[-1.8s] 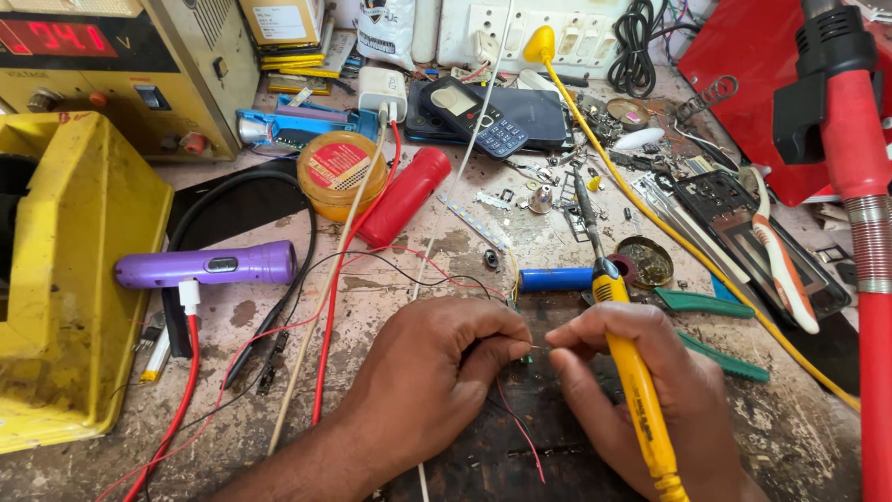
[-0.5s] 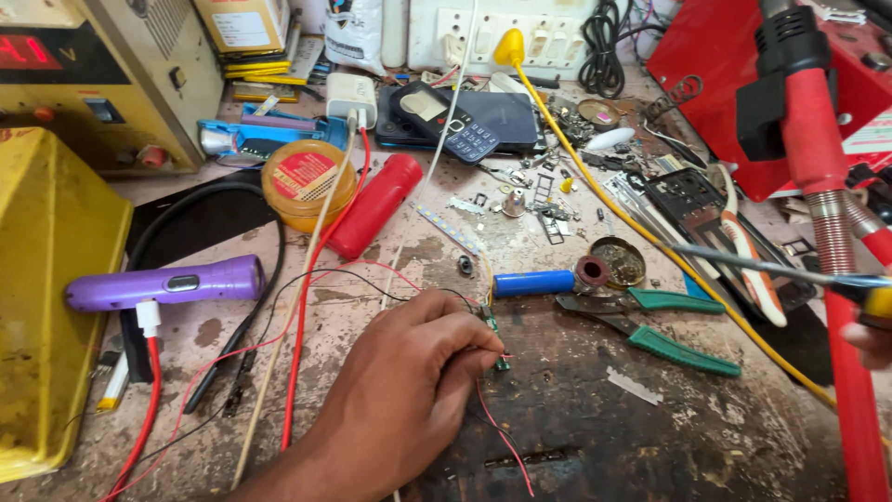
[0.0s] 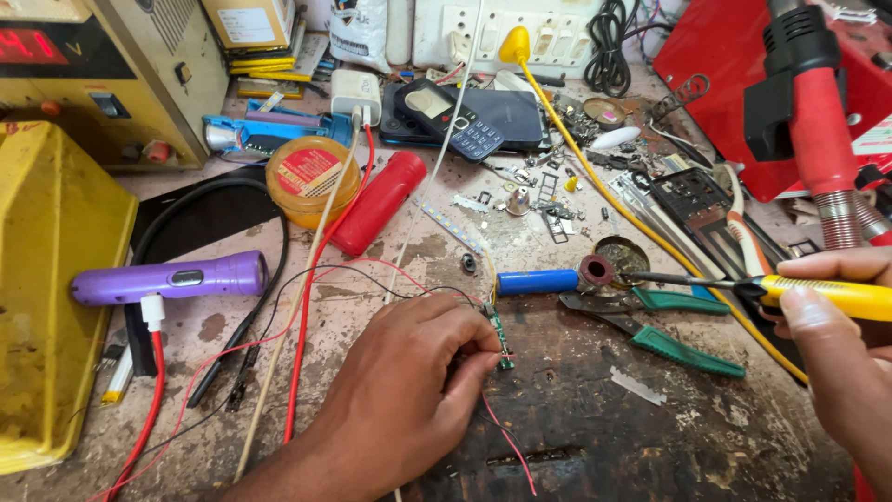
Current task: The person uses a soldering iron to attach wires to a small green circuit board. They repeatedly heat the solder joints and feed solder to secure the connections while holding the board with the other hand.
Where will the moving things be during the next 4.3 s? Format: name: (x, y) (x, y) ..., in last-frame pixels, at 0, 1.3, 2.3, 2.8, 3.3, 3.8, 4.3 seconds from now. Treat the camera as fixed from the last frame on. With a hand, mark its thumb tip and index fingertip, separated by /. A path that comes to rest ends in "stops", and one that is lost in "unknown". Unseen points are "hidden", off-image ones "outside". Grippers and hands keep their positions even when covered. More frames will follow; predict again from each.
yellow soldering iron: (808, 294) (816, 290) (771, 378) (765, 380) (743, 384) (728, 383) (718, 384)
small green circuit board: (499, 340) (499, 340) (499, 340) (483, 315) stops
thin red wire: (495, 418) (513, 435) (506, 426) (511, 430) (517, 432) stops
left hand: (489, 363)/(482, 355) (490, 388)/(477, 375) (491, 379)/(476, 374) (495, 376)/(488, 364) (500, 378)/(486, 368) (497, 382)/(487, 367) (495, 386)/(488, 371)
right hand: (798, 291)/(799, 268) (805, 282)/(804, 262) (798, 388)/(793, 372) (782, 378)/(787, 369) (757, 377)/(759, 372) (732, 377)/(732, 366) (713, 382)/(718, 355)

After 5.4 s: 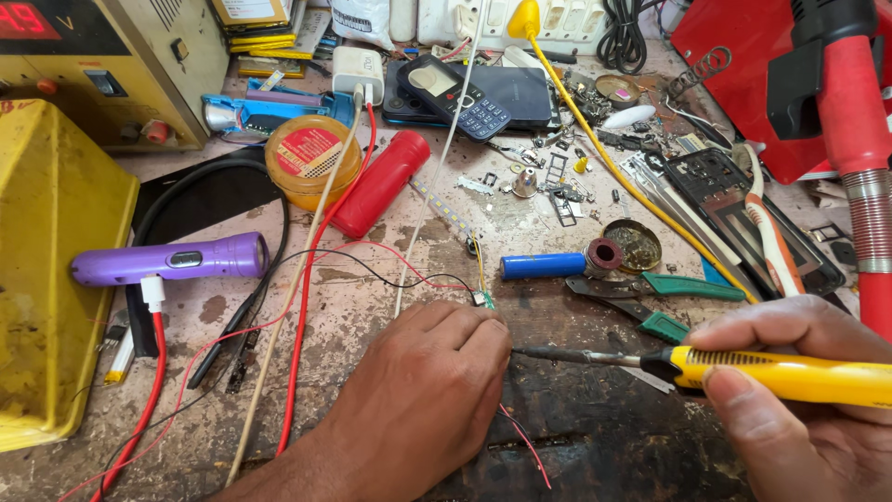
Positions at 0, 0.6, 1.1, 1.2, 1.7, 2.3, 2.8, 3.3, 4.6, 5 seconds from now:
yellow soldering iron: (728, 371) (723, 349) (731, 351) (730, 354) (722, 355) (725, 354) (728, 353) (728, 353) (722, 345) (752, 335)
right hand: (723, 366)/(716, 345) (715, 341)/(700, 327) (733, 346)/(718, 329) (729, 353)/(715, 332) (717, 354)/(704, 333) (719, 353)/(708, 331) (722, 355)/(708, 333) (716, 346)/(708, 332) (722, 350)/(707, 319) (771, 330)/(761, 305)

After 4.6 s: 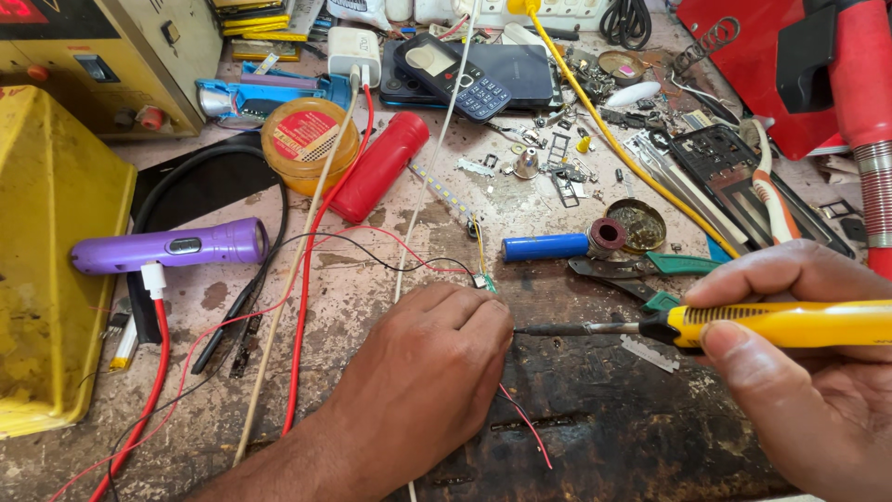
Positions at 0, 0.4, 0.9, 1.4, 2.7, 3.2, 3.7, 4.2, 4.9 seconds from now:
yellow soldering iron: (728, 323) (759, 312) (795, 261) (796, 303) (717, 332) (791, 285) (730, 312) (722, 315) (713, 313)
right hand: (728, 328)/(713, 297) (779, 308)/(769, 282) (830, 289)/(804, 246) (817, 274)/(787, 263) (695, 327)/(686, 304) (805, 277)/(798, 264) (734, 307)/(735, 279) (714, 311)/(718, 281) (690, 319)/(688, 291)

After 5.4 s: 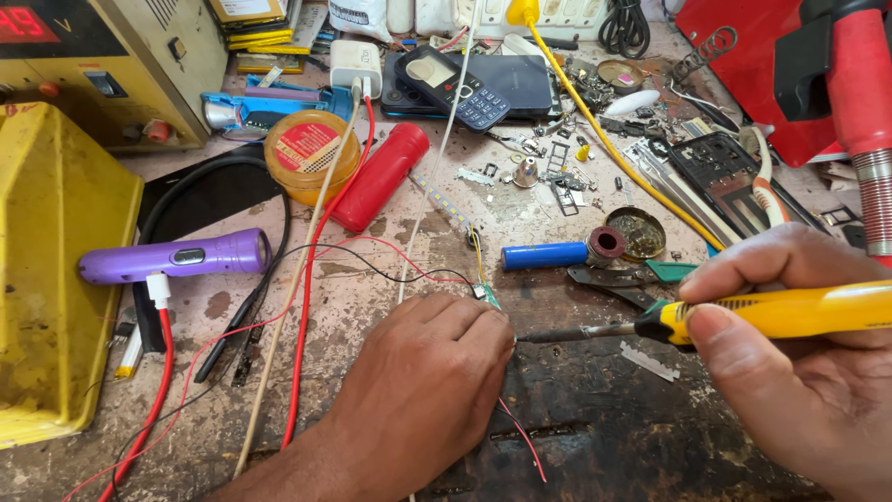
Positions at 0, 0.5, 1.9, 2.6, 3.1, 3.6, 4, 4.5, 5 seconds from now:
yellow soldering iron: (725, 318) (717, 313) (820, 281) (814, 296) (797, 292) (823, 292) (763, 305) (713, 310) (712, 311)
thin red wire: (516, 423) (512, 423) (513, 439) (513, 407) stops
right hand: (707, 317)/(705, 294) (689, 314)/(692, 294) (855, 254)/(842, 257) (821, 289)/(817, 269) (797, 282)/(798, 262) (844, 285)/(819, 292) (779, 306)/(781, 290) (704, 307)/(707, 281) (701, 308)/(703, 286)

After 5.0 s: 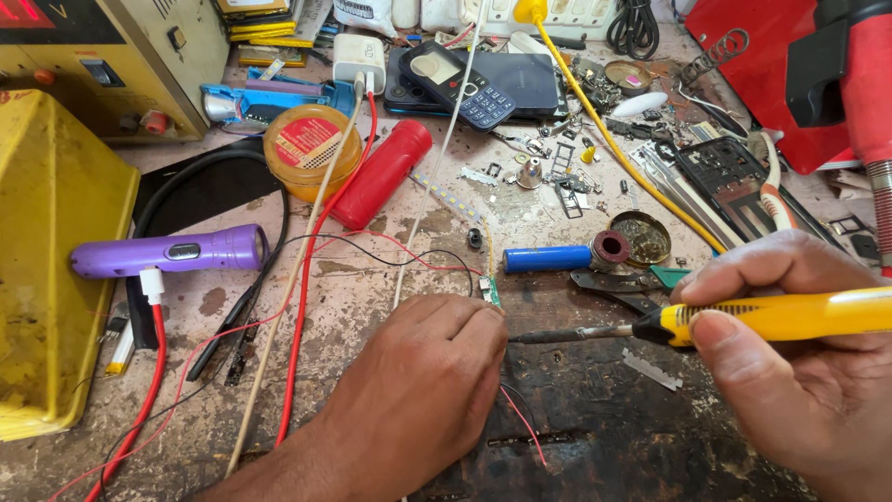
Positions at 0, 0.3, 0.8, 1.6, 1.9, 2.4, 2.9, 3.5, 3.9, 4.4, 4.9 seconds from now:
yellow soldering iron: (722, 322) (720, 323) (722, 327) (721, 329) (722, 330) (774, 311) (781, 304) (786, 303) (723, 340) (629, 324) (646, 330)
small green circuit board: (491, 291) (491, 292) (489, 291) (490, 293) (490, 293) (489, 292) (491, 293) (492, 295) (500, 326) (518, 306) (545, 339)
thin red wire: (517, 409) (517, 409) (517, 408) (518, 409) (518, 409) (516, 410) (518, 412) (519, 414) (511, 403) (490, 395) (499, 416)
thin black wire: (385, 262) (385, 262) (383, 262) (384, 261) (384, 261) (383, 263) (387, 264) (388, 265) (389, 271) (347, 260) (353, 274)
white LED strip: (449, 199) (449, 199) (449, 199) (449, 199) (449, 199) (449, 199) (449, 199) (449, 199) (449, 199) (492, 229) (580, 240)
left hand: (495, 361)/(484, 353) (495, 361)/(487, 353) (494, 361)/(486, 354) (494, 361)/(486, 354) (495, 361)/(487, 354) (494, 365)/(487, 356) (495, 366)/(488, 357) (497, 365)/(488, 357) (492, 333)/(484, 318) (485, 302)/(479, 297) (512, 338)/(505, 331)
right hand: (711, 319)/(714, 296) (703, 321)/(707, 298) (707, 321)/(711, 301) (704, 324)/(709, 302) (704, 326)/(705, 305) (788, 302)/(785, 294) (800, 286)/(798, 281) (804, 276)/(792, 281) (650, 350)/(660, 301) (533, 363)/(579, 303) (561, 377)/(601, 319)

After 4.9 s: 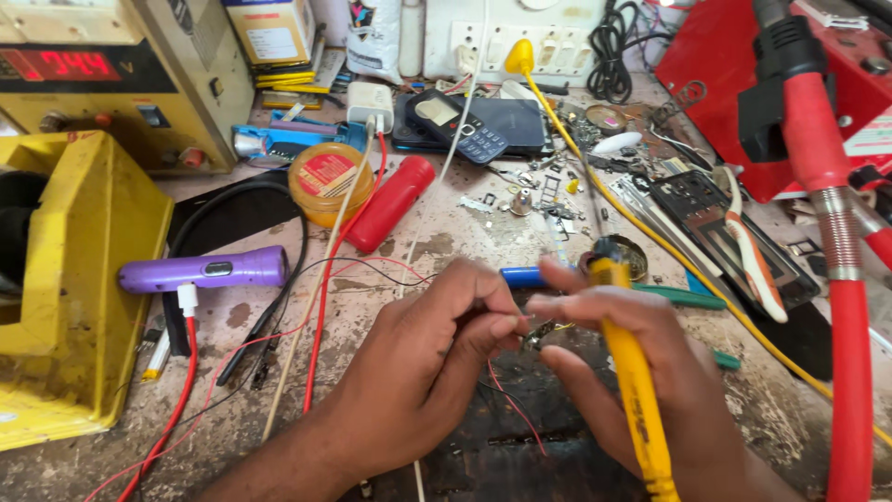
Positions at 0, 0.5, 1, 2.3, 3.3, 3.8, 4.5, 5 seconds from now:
yellow soldering iron: (617, 318) (596, 342) (598, 349) (613, 340) (669, 304) (666, 304) (727, 292) (584, 339)
small green circuit board: (537, 332) (533, 352) (525, 351) (523, 350) (523, 350) (523, 350) (523, 350) (519, 360)
thin red wire: (499, 386) (514, 396) (509, 388) (489, 377) (480, 376) stops
thin black wire: (379, 272) (401, 278) (401, 274) (393, 267) (380, 270) (379, 269) (374, 265) (374, 265)
white LED strip: (560, 244) (564, 248) (568, 256) (554, 275) (554, 275) (554, 275) (554, 275) (554, 265)
left hand: (508, 323)/(502, 317) (504, 366)/(499, 350) (494, 350)/(496, 339) (486, 341)/(486, 314) (474, 343)/(468, 289) (473, 344)/(468, 290) (464, 318)/(458, 275) (471, 312)/(473, 286)
right hand: (551, 363)/(581, 308) (548, 373)/(562, 326) (550, 387)/(566, 342) (585, 359)/(605, 302) (647, 304)/(666, 279) (640, 304)/(658, 282) (741, 263)/(730, 261) (555, 368)/(558, 334)

